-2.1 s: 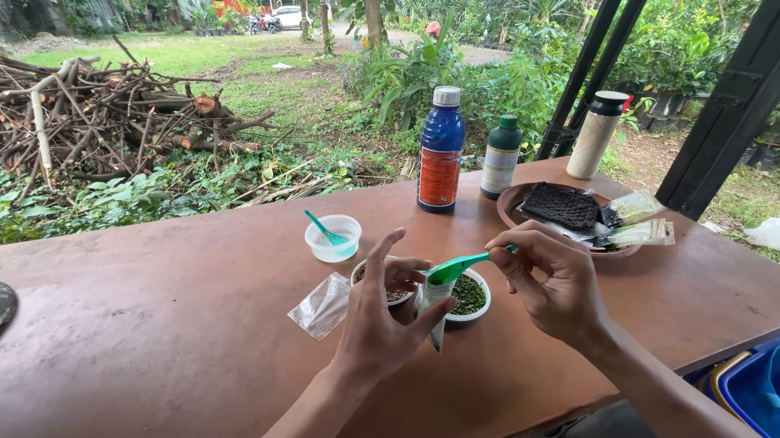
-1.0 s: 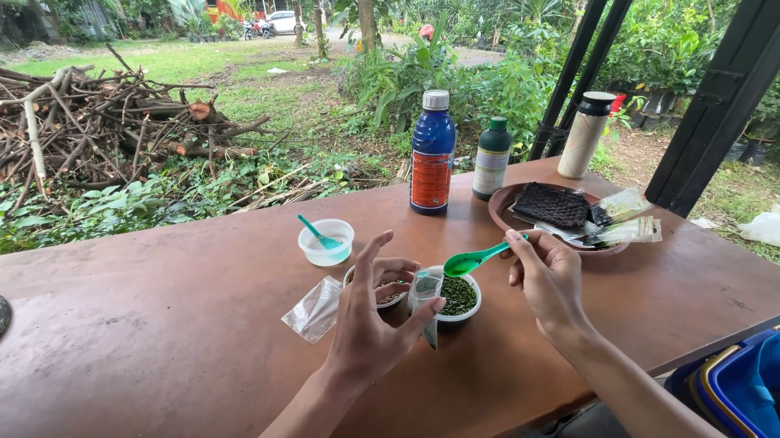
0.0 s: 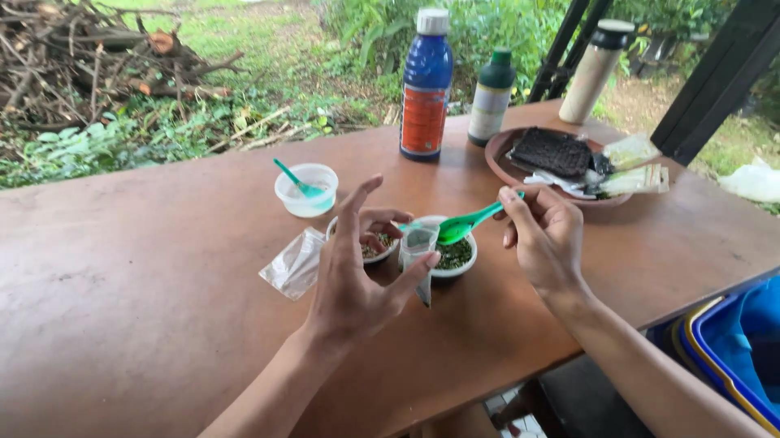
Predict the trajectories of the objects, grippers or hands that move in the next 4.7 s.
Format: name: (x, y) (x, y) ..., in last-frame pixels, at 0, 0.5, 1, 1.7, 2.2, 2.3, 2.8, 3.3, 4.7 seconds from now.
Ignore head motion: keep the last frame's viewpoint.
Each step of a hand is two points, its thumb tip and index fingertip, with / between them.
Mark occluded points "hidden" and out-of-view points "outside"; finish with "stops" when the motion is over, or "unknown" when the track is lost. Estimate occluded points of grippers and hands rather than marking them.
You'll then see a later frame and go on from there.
green plastic spoon: (474, 220) (470, 219) (466, 223) (467, 222) (470, 219) (473, 219) (484, 198) (457, 200) (484, 193)
right hand: (506, 187)/(502, 205) (501, 189)/(498, 204) (497, 191)/(495, 206) (495, 191)/(494, 208) (501, 190)/(498, 203) (505, 189)/(501, 202) (520, 168)/(515, 180) (496, 161)/(493, 184) (527, 168)/(521, 182)

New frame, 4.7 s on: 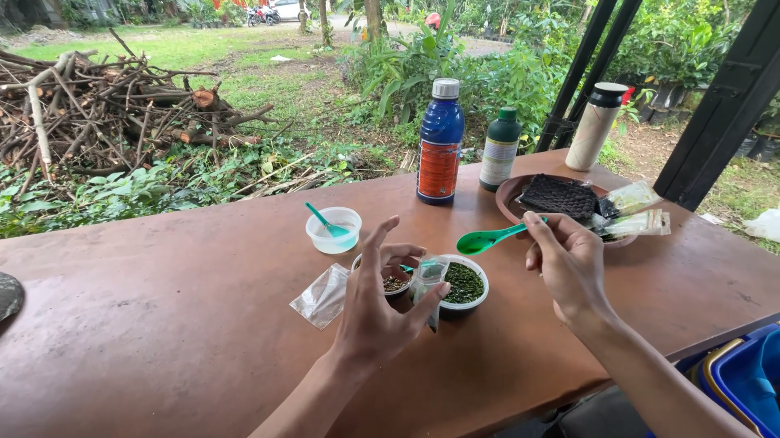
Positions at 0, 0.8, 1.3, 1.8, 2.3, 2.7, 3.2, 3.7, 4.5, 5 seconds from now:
green plastic spoon: (494, 236) (479, 262) (479, 262) (478, 262) (478, 254) (475, 259) (474, 261) (474, 260) (478, 259) (488, 250)
right hand: (531, 215)/(527, 227) (504, 238)/(503, 251) (504, 238)/(504, 251) (499, 242)/(500, 254) (500, 241)/(501, 247) (501, 232)/(500, 247) (498, 234)/(498, 249) (497, 234)/(497, 250) (503, 232)/(501, 247) (517, 222)/(516, 235)

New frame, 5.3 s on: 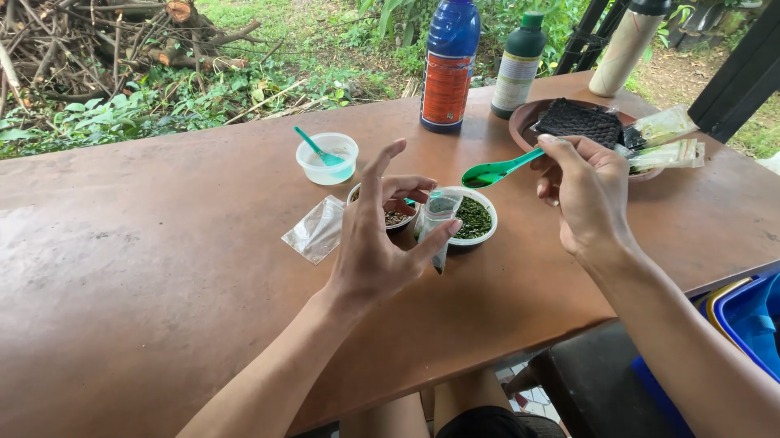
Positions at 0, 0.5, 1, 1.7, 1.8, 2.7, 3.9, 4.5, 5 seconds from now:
green plastic spoon: (501, 169) (488, 166) (475, 173) (474, 176) (472, 177) (490, 158) (490, 191) stops
right hand: (544, 136)/(542, 153) (531, 130)/(525, 145) (520, 135)/(517, 152) (520, 143)/(519, 156) (517, 147)/(517, 156) (542, 131)/(533, 144) (523, 161)/(521, 176) stops

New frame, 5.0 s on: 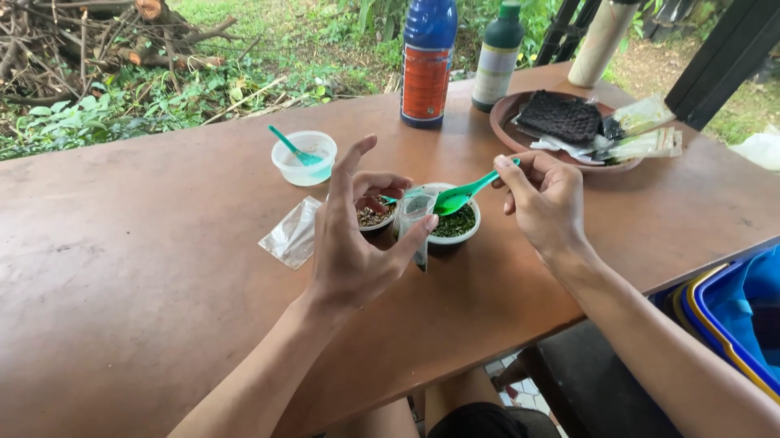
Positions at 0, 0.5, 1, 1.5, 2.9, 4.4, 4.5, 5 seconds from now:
green plastic spoon: (469, 190) (471, 190) (477, 186) (485, 166) (451, 178) (469, 193) stops
right hand: (499, 157)/(498, 174) (498, 158)/(496, 175) (511, 154)/(508, 168) (525, 132)/(521, 147) (489, 158)/(489, 157) (499, 161)/(497, 178) stops

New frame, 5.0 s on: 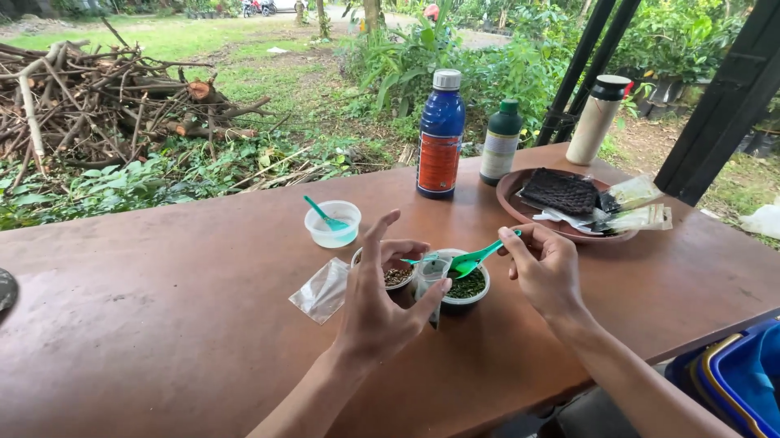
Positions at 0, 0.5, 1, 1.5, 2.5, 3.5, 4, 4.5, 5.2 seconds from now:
green plastic spoon: (479, 255) (486, 250) (485, 230) (465, 239) (468, 236) (479, 254) (480, 255) (480, 254) (493, 242)
right hand: (504, 229)/(501, 244) (516, 224)/(511, 235) (519, 200)/(515, 215) (498, 208)/(496, 223) (509, 216)/(500, 218) (509, 230)/(503, 236) (506, 230)/(501, 237) (507, 229)/(502, 237) (525, 214)/(522, 228)

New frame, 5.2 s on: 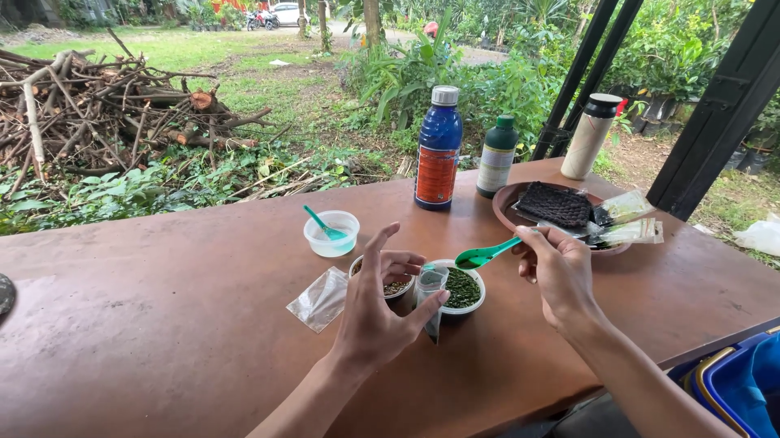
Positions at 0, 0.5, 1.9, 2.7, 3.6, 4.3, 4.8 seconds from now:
green plastic spoon: (490, 253) (471, 245) (454, 259) (485, 252) (479, 266) stops
left hand: (445, 295)/(399, 223) (448, 297)/(399, 223) (443, 292)/(395, 223) (447, 297)/(395, 223) (439, 282)/(382, 213) (441, 286)/(390, 217) (438, 285)/(393, 219)
right hand: (521, 226)/(518, 240) (503, 216)/(501, 233) (488, 255)/(485, 253) (522, 235)/(517, 243) (507, 256)/(505, 262) stops

